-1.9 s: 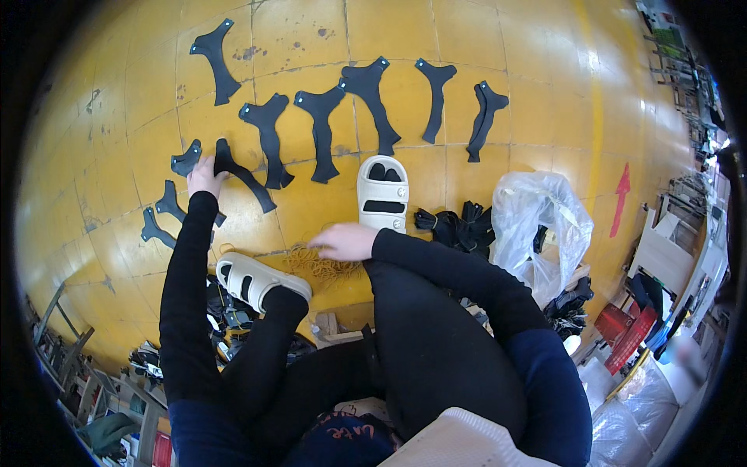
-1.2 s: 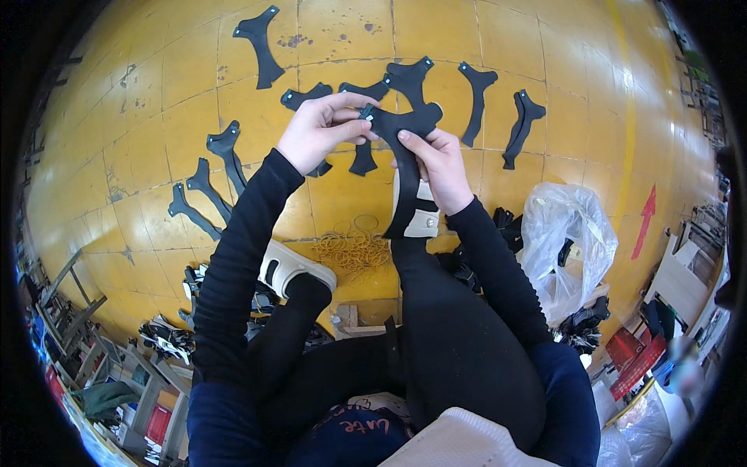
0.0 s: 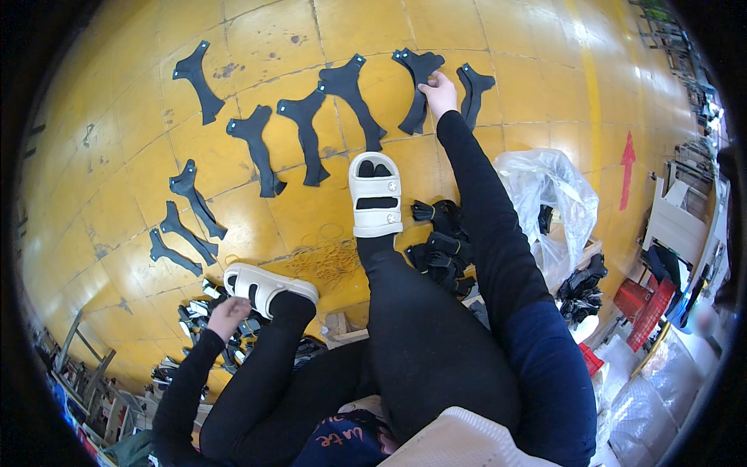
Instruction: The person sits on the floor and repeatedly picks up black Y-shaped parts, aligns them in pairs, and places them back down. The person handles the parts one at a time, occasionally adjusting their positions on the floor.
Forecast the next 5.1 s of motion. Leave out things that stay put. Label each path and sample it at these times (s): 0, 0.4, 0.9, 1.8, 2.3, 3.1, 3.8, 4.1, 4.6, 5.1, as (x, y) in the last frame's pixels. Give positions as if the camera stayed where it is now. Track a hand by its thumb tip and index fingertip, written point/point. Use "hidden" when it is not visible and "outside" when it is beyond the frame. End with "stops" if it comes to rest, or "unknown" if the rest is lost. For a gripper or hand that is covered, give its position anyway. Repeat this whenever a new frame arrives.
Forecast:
black Y-shaped part: (423, 77) (358, 95) (220, 164) stops
left hand: (247, 310)/(248, 303) (277, 301)/(282, 296) (254, 258)/(255, 252) (215, 236)/(206, 230) (209, 219)/(211, 199) (256, 185)/(260, 158) (254, 182)/(262, 156) (255, 183)/(262, 159) (220, 228)/(226, 199) (229, 244)/(238, 217)
right hand: (419, 86)/(431, 74) (363, 107)/(368, 93) (284, 182)/(275, 166) (361, 202)/(354, 201) (361, 204)/(356, 203) (331, 204)/(318, 187) (376, 118)/(386, 93) (453, 126)/(468, 111) (506, 175)/(516, 156) (467, 322)/(486, 314)

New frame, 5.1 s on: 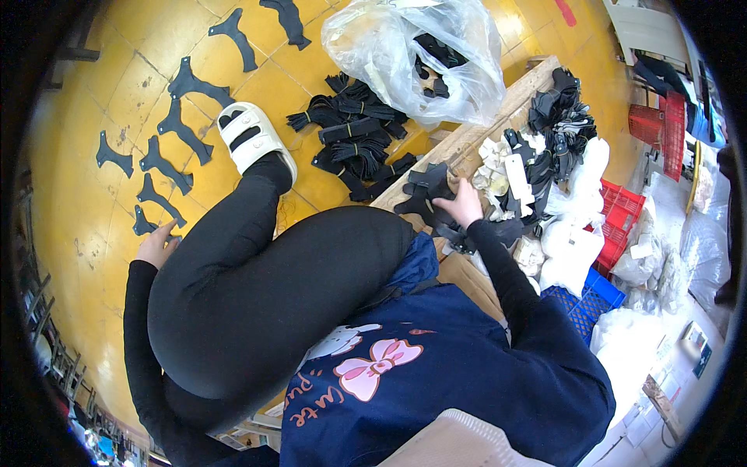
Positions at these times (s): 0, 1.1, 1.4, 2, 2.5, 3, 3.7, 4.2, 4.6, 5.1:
bunch of black Y-shaped parts: (428, 191) (277, 75) (146, 157) (170, 195) (166, 199) (189, 209) (166, 221) (152, 217) (160, 216) (171, 208)
black Y-shaped part: hidden hidden hidden hidden (163, 157) (167, 165) (160, 140) (149, 145) stops
left hand: (174, 242)/(173, 220) (184, 190)/(186, 160) (133, 166)/(159, 141) (173, 192)/(187, 174) (171, 194)/(173, 180) (197, 204)/(195, 194) (173, 228)/(176, 204) (173, 216)/(164, 196) (184, 212)/(174, 197) (186, 209)/(181, 200)
right hand: (436, 202)/(457, 185) (278, 114)/(272, 98) (165, 196)/(180, 186) (182, 159)/(174, 154) (171, 142)/(166, 131) (165, 149)/(164, 146) (160, 125)/(158, 124) (158, 206)/(155, 200) (151, 190)/(146, 187) (157, 159)/(157, 156)

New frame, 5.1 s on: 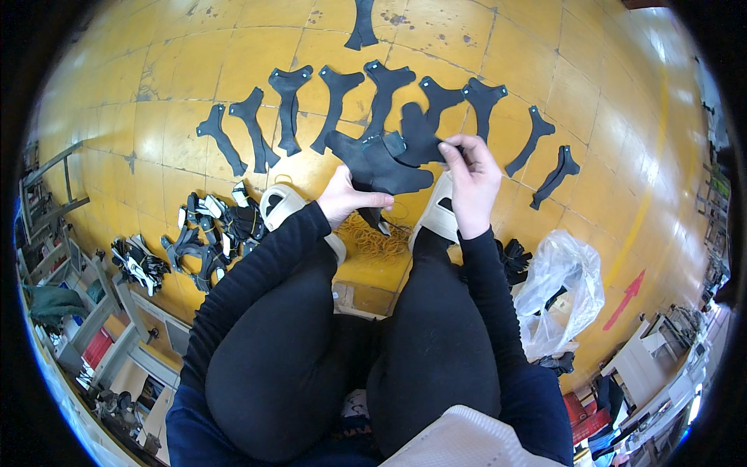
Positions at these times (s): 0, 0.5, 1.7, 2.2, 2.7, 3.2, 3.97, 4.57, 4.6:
bunch of black Y-shaped parts: (373, 167) (370, 169) (260, 131) (340, 153) (344, 140) (359, 142) (335, 126) (365, 150) (368, 150)
black Y-shaped part: (420, 138) (451, 129) (338, 94) stops
black Y-shaped part: hidden hidden hidden (356, 157) (375, 193) (364, 168) (461, 129) (414, 196) (410, 200)
left hand: (389, 199)/(387, 177) (385, 200)/(385, 185) (269, 138)/(270, 132) (342, 167)/(350, 160) (329, 130)/(361, 128) (315, 144)/(379, 139) (329, 138)/(335, 129) (360, 165)/(362, 147) (362, 168)/(364, 148)
right hand: (445, 146)/(448, 145) (481, 141)/(479, 118) (338, 117)/(339, 115) (386, 149)/(378, 154) (395, 201)/(391, 194) (389, 161)/(389, 149) (483, 147)/(487, 133) (446, 189)/(446, 168) (439, 196)/(436, 172)

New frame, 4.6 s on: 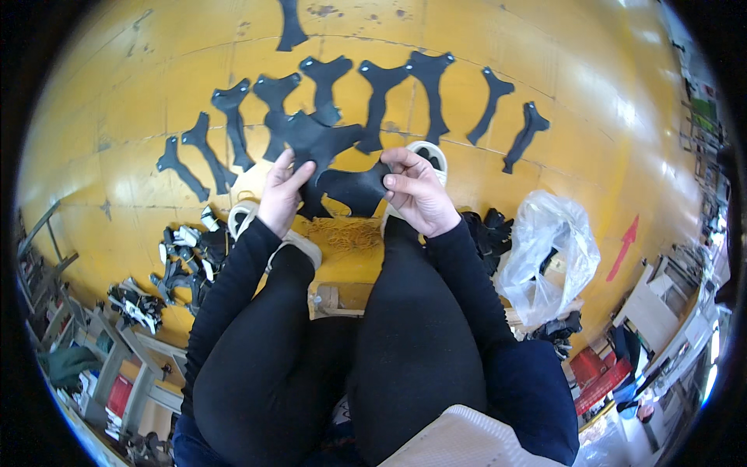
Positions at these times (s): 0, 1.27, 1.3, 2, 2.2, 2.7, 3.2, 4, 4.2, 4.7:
bunch of black Y-shaped parts: (314, 146) (318, 134) (319, 134) (316, 134) (317, 135) (311, 137) (312, 140) (310, 145) (315, 155) (317, 161)
black Y-shaped part: (360, 189) (346, 173) (347, 173) (349, 171) (347, 176) (348, 171) (347, 147) (386, 126) (476, 102) (487, 91)
left hand: (311, 165)/(310, 145) (321, 164)/(320, 138) (319, 162)/(319, 138) (306, 153)/(317, 136) (306, 152)/(317, 135) (324, 155)/(313, 128) (332, 176)/(317, 137) (318, 173)/(318, 150) (320, 180)/(322, 159) (321, 185)/(324, 164)
right hand: (389, 179)/(383, 154) (364, 165)/(361, 150) (364, 164)/(361, 150) (364, 166)/(363, 155) (362, 170)/(362, 160) (368, 173)/(364, 159) (375, 144)/(373, 126) (392, 137)/(389, 140) (475, 115)/(479, 106) (470, 112)/(497, 113)

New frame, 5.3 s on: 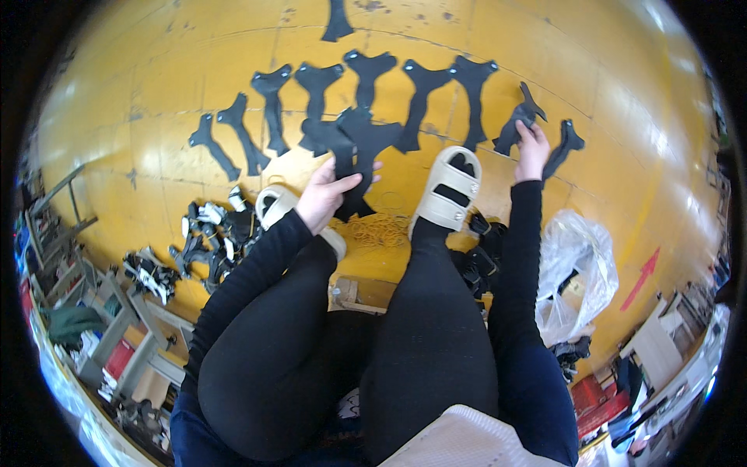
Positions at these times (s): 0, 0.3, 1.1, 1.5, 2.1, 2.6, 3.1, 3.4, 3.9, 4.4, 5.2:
bunch of black Y-shaped parts: (355, 146) (349, 132) (361, 133) (360, 138) (340, 136) (266, 120) (281, 96) (271, 95) (246, 149) (280, 130) (343, 133)
black Y-shaped part: (522, 119) (476, 103) (366, 143) (365, 144) (345, 138) hidden hidden hidden hidden hidden hidden
black Y-shaped part: (525, 114) (477, 95) (394, 155) (421, 109) (437, 110) (522, 90) (526, 101) (525, 100) (525, 102) (529, 112) (359, 141)
left hand: (363, 174)/(369, 151) (352, 162)/(362, 141) (360, 166)/(371, 151) (361, 164)/(375, 147) (351, 163)/(356, 146) (287, 126)/(289, 121) (290, 111)/(272, 108) (281, 110)/(268, 110) (231, 139)/(243, 127) (283, 135)/(294, 124) (363, 161)/(375, 143)
right hand: (523, 123)/(527, 120) (469, 143)/(473, 123) (407, 171)/(409, 165) (438, 160)/(441, 150) (439, 158)/(444, 148) (520, 122)/(526, 114) (524, 128)/(528, 124) (523, 127)/(530, 123) (522, 129)/(529, 125) (528, 132)/(532, 125) (378, 175)/(381, 169)

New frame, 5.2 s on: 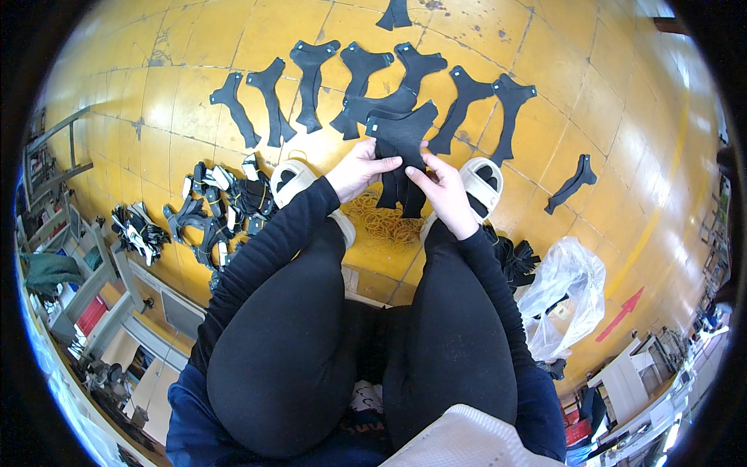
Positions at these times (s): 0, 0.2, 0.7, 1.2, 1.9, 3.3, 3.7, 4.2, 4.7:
bunch of black Y-shaped parts: (383, 123) (379, 127) (376, 115) (394, 120) (407, 140) (407, 149) (402, 145) (404, 141) (413, 151)
black Y-shaped part: (404, 134) (417, 128) (440, 127) (429, 139) (558, 137) stops
black Y-shaped part: hidden hidden hidden hidden hidden (421, 128) (482, 134) (408, 168) (409, 175)
left hand: (399, 155)/(411, 140) (377, 126)/(404, 130) (378, 130)/(393, 130) (401, 149)/(393, 153) (405, 163)/(401, 157) (390, 148)/(414, 157) (395, 152)/(416, 152) (395, 165)/(413, 152) (410, 175)/(422, 169)
right hand: (408, 171)/(411, 166) (421, 163)/(424, 160) (434, 167)/(442, 163) (435, 174)/(439, 167) (506, 160)/(512, 145) (441, 159)/(437, 145) (475, 159)/(495, 135) (428, 185)/(427, 161) (443, 169)/(443, 160)

